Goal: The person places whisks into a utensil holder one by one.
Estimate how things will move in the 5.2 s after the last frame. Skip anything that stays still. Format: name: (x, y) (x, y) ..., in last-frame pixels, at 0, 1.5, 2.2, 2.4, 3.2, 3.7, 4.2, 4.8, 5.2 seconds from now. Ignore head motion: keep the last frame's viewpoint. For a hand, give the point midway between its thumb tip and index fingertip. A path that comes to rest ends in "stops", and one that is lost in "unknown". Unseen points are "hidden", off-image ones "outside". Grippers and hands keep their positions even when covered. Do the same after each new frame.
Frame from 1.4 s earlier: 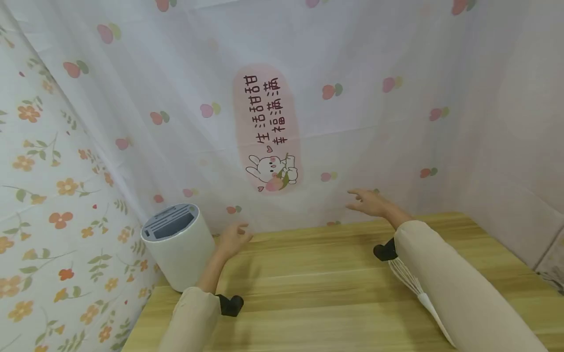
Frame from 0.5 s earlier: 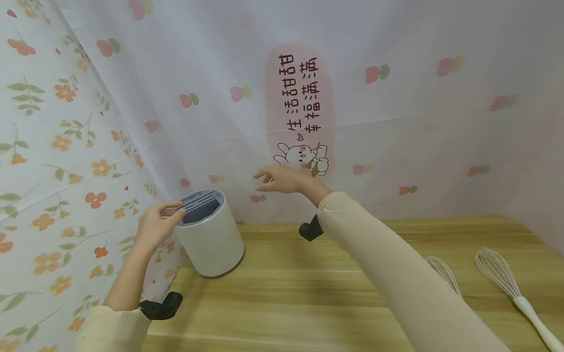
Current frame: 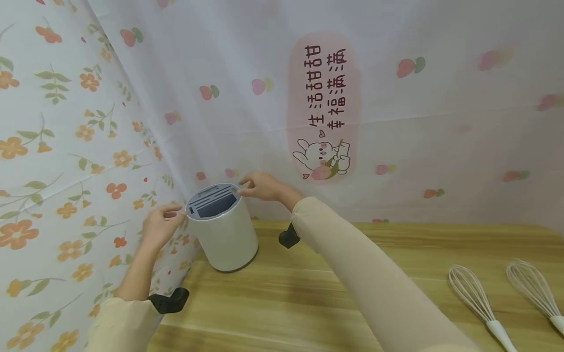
white utensil holder with gray slotted top: (223, 229) (237, 231) (259, 237) (265, 239) (292, 246) (312, 249) (336, 253) (364, 261) (374, 269)
left hand: (183, 210) (206, 212) (230, 215) (236, 216) (262, 218) (282, 219) (306, 221) (334, 229) (344, 237)
right hand: (240, 189) (250, 198) (275, 203) (282, 205) (309, 211) (331, 217) (360, 225) (396, 239) (411, 247)

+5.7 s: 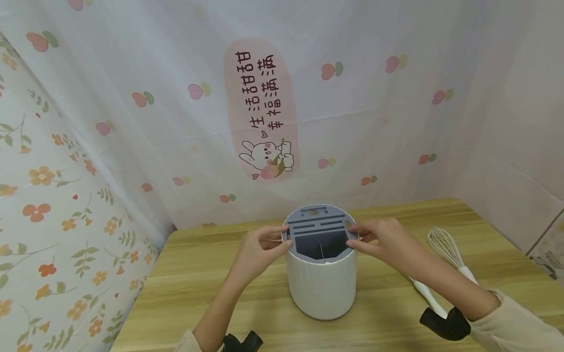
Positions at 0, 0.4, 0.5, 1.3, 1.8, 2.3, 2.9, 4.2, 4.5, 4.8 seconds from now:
white whisk: (417, 283) (417, 283) (417, 283) (417, 283) (417, 283) (420, 284) (419, 276) (368, 231) (348, 225) (324, 218)
right hand: (351, 239) (359, 238) (368, 232) (421, 261) (438, 294) (439, 303) (440, 295) (388, 251) (369, 245) (347, 237)

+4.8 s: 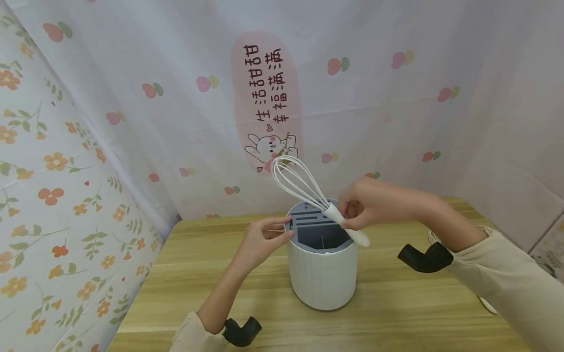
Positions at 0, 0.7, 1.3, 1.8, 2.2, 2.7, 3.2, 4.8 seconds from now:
white whisk: (327, 207) (292, 203) (284, 218) (294, 228) (298, 231) (306, 241) (313, 244) (313, 244)
right hand: (349, 228) (314, 221) (302, 233) (308, 242) (305, 241) (315, 239) (326, 232) (438, 227)

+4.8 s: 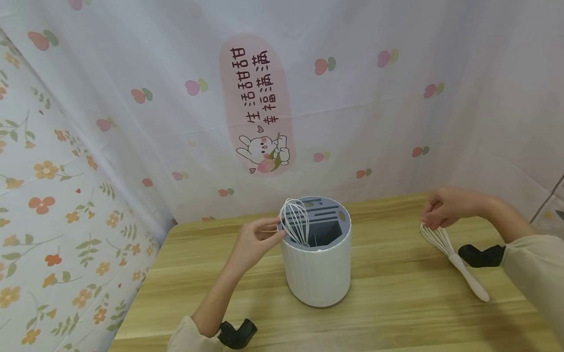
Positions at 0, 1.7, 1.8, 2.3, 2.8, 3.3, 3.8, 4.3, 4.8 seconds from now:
white whisk: (453, 256) (453, 258) (452, 259) (449, 254) (432, 236) (399, 218) (373, 216) (346, 212) (314, 200)
right hand: (427, 222) (472, 271) (472, 271) (468, 269) (447, 249) (412, 232) (387, 231) (361, 228) (329, 216)

